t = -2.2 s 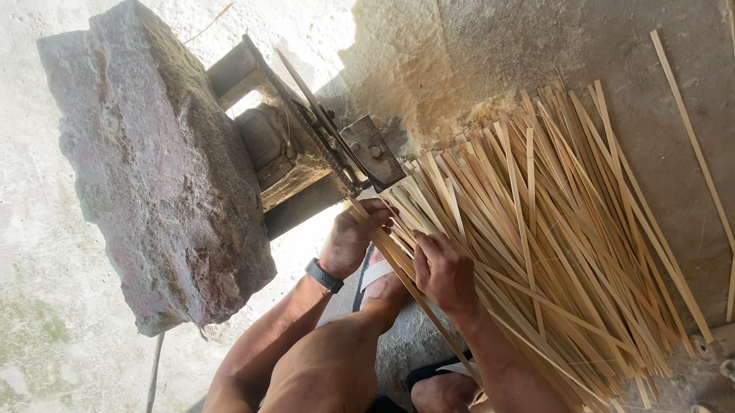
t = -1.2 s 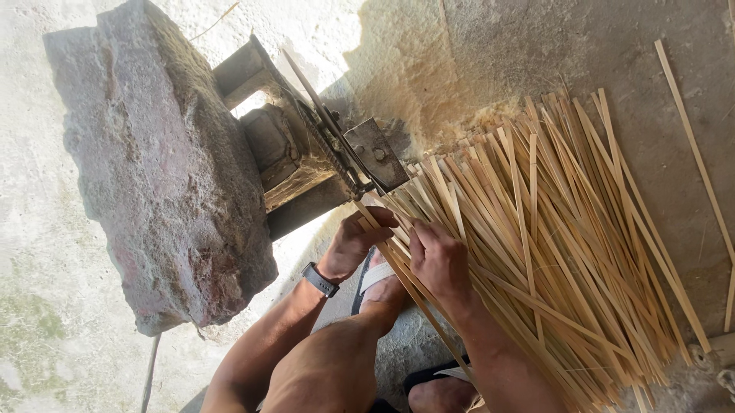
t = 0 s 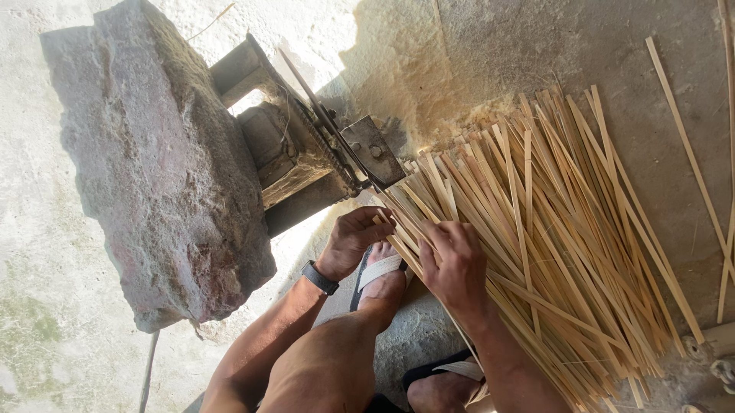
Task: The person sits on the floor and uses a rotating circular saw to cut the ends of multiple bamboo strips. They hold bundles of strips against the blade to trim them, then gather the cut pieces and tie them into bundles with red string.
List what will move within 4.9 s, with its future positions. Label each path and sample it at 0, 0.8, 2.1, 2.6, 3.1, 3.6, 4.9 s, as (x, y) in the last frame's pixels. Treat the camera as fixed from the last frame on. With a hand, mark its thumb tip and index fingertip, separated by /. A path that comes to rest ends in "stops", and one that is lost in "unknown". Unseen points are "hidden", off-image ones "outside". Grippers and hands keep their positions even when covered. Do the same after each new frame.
large pile of bamboo strips: (544, 247) (544, 247) (556, 243) (599, 268) (575, 254) (590, 277) (598, 250)
left hand: (385, 229)/(390, 217) (382, 228)/(391, 217) (397, 237)/(404, 231) (436, 289)/(444, 283) (470, 254)/(473, 250) (492, 298)/(497, 259) (643, 271)/(637, 239)
right hand: (422, 242)/(428, 221) (398, 218)/(399, 203) (479, 296)/(501, 247) (504, 282)/(583, 255) (491, 292)/(483, 267) (545, 294)/(544, 253) outside

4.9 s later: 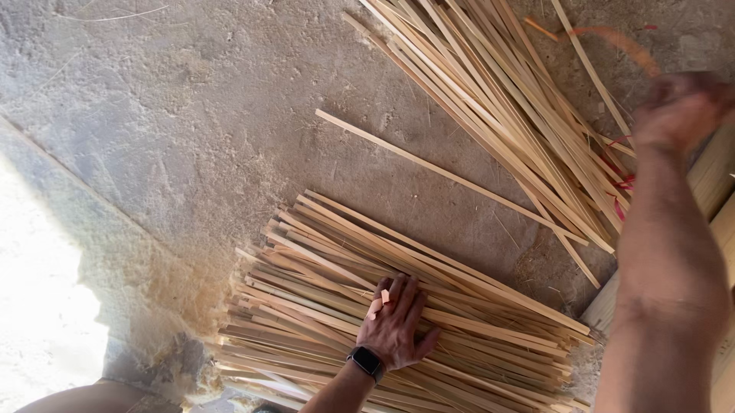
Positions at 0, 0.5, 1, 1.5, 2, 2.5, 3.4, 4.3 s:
large pile of bamboo strips: (402, 321) (399, 298) (394, 300) (388, 311) (400, 323) stops
bundle of bamboo strips: (500, 92) (482, 76) (452, 63) (463, 97) (350, 173) (358, 215) (307, 177) outside
orange string: (609, 37) (656, 14) stops
red string: (622, 178) (622, 178) (622, 178) (622, 178) (622, 178) (484, 225) (512, 283) (248, 224)
red string: (619, 208) (619, 208) (619, 208) hidden hidden hidden hidden (592, 173)
left hand: (438, 328)/(422, 290) (435, 293)/(419, 260) (435, 298)/(418, 263) (436, 306)/(419, 260) (400, 180)/(393, 172) (378, 202)/(369, 198) (363, 197)/(364, 191) outside
right hand: (661, 95)/(658, 95) (569, 93)/(574, 76) (468, 187)/(526, 108) (495, 200)/(515, 166) (445, 257)/(448, 218) (452, 149)/(507, 81) (447, 304)/(453, 233) (617, 261)/(604, 284)

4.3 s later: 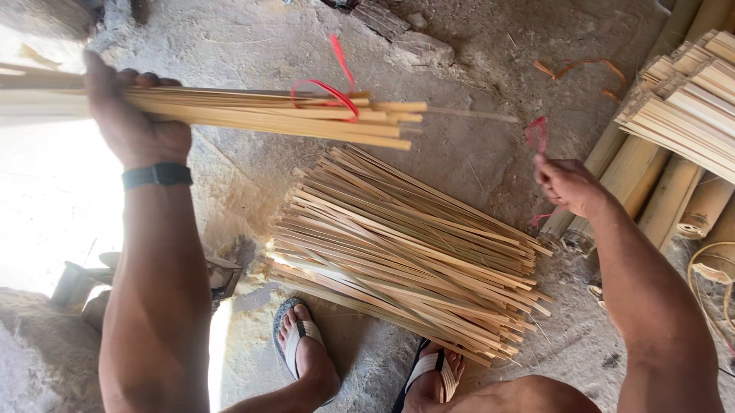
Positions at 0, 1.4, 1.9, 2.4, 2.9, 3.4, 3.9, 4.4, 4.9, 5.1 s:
large pile of bamboo strips: (404, 255) (404, 255) (404, 255) (426, 254) (409, 243) (449, 184) (449, 161) (454, 167) stops
bundle of bamboo strips: (184, 106) (469, 43) (541, 27) (443, 67) (304, 125) (222, 120) (254, 184) (318, 223) (285, 327) (307, 351)
red string: (333, 94) (542, 83) stops
red string: (536, 132) (611, 157) stops
left hand: (82, 57)/(112, 75) (536, 26)/(505, 14) (572, 36)/(548, 8) unknown
right hand: (542, 157)/(540, 182) (429, 113)/(442, 78) (496, 69)/(509, 46) (391, 318)/(374, 300) (400, 298)/(373, 291) (423, 223)/(394, 214) (403, 227)/(394, 203) (308, 276)/(320, 223) (339, 342)/(336, 329) (332, 382)/(335, 365)

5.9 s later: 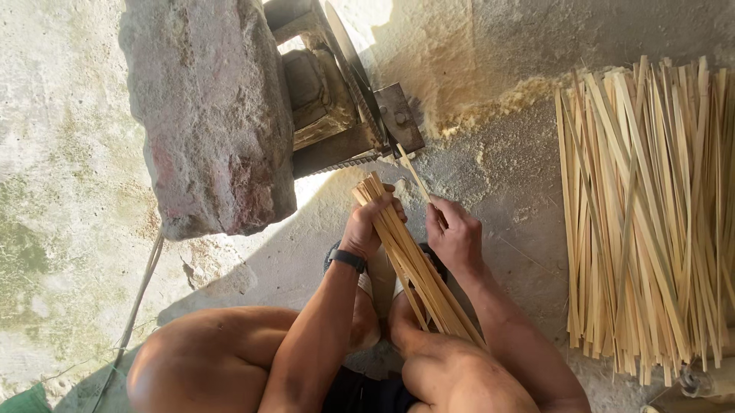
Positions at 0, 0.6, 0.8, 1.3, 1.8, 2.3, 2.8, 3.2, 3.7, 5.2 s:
bundle of bamboo strips: (411, 262) (411, 251) (412, 252) (412, 250) (412, 251) (412, 249) (412, 250) (411, 251) (414, 253) (413, 247)
left hand: (386, 198)/(393, 192) (394, 190)/(394, 182) (397, 185)/(395, 180) (393, 192)/(396, 180) (404, 188)/(401, 180) (395, 188)/(399, 179) (395, 190)/(398, 180) (398, 183)/(396, 178) (396, 193)/(397, 179) (391, 184)/(398, 179)
right hand: (429, 208)/(431, 203) (413, 178)/(415, 177) (427, 219)/(434, 205) (413, 187)/(416, 177) (423, 218)/(428, 205) (407, 177)/(410, 167) (419, 196)/(420, 189) (422, 194)/(425, 184) (410, 183)/(411, 174) (410, 180)/(414, 182)

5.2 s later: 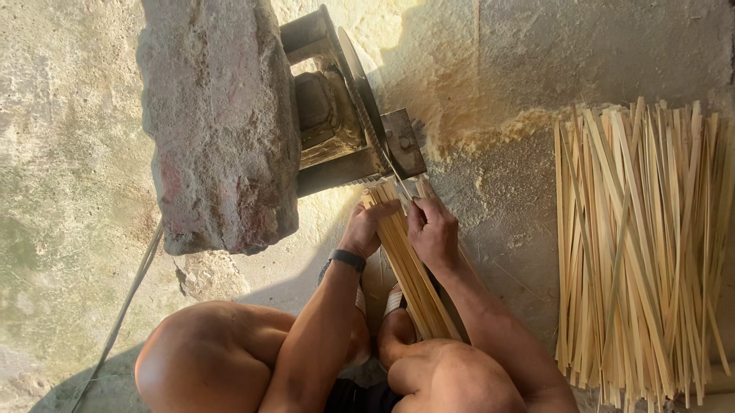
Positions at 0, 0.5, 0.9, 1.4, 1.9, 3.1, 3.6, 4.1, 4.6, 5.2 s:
right hand: (410, 202)/(414, 204) (417, 207)/(419, 209) (426, 225)/(432, 220) (434, 231)/(432, 218) (408, 199)/(409, 200) (421, 242)/(424, 234) (418, 215)/(421, 210) (428, 228)/(434, 215) stops

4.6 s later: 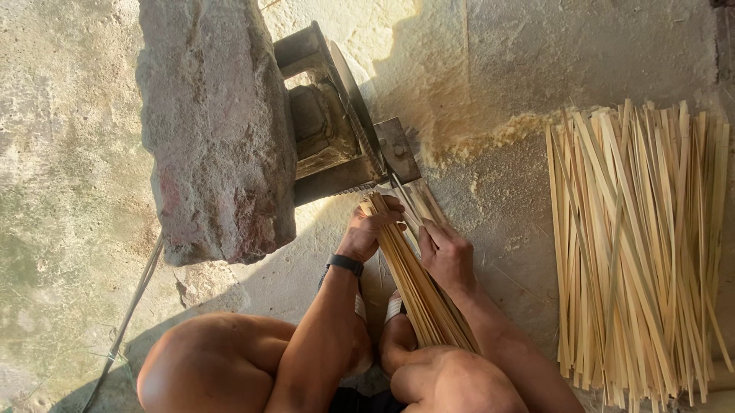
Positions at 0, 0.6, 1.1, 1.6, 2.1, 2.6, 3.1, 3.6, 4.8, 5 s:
right hand: (421, 230)/(423, 220) (419, 234)/(427, 217) (405, 211)/(407, 211) (420, 234)/(419, 225) (423, 227)/(428, 216) (422, 226)/(421, 223) (401, 202)/(405, 203) (418, 233)/(419, 221) (406, 207)/(408, 197) (423, 236)/(429, 218)

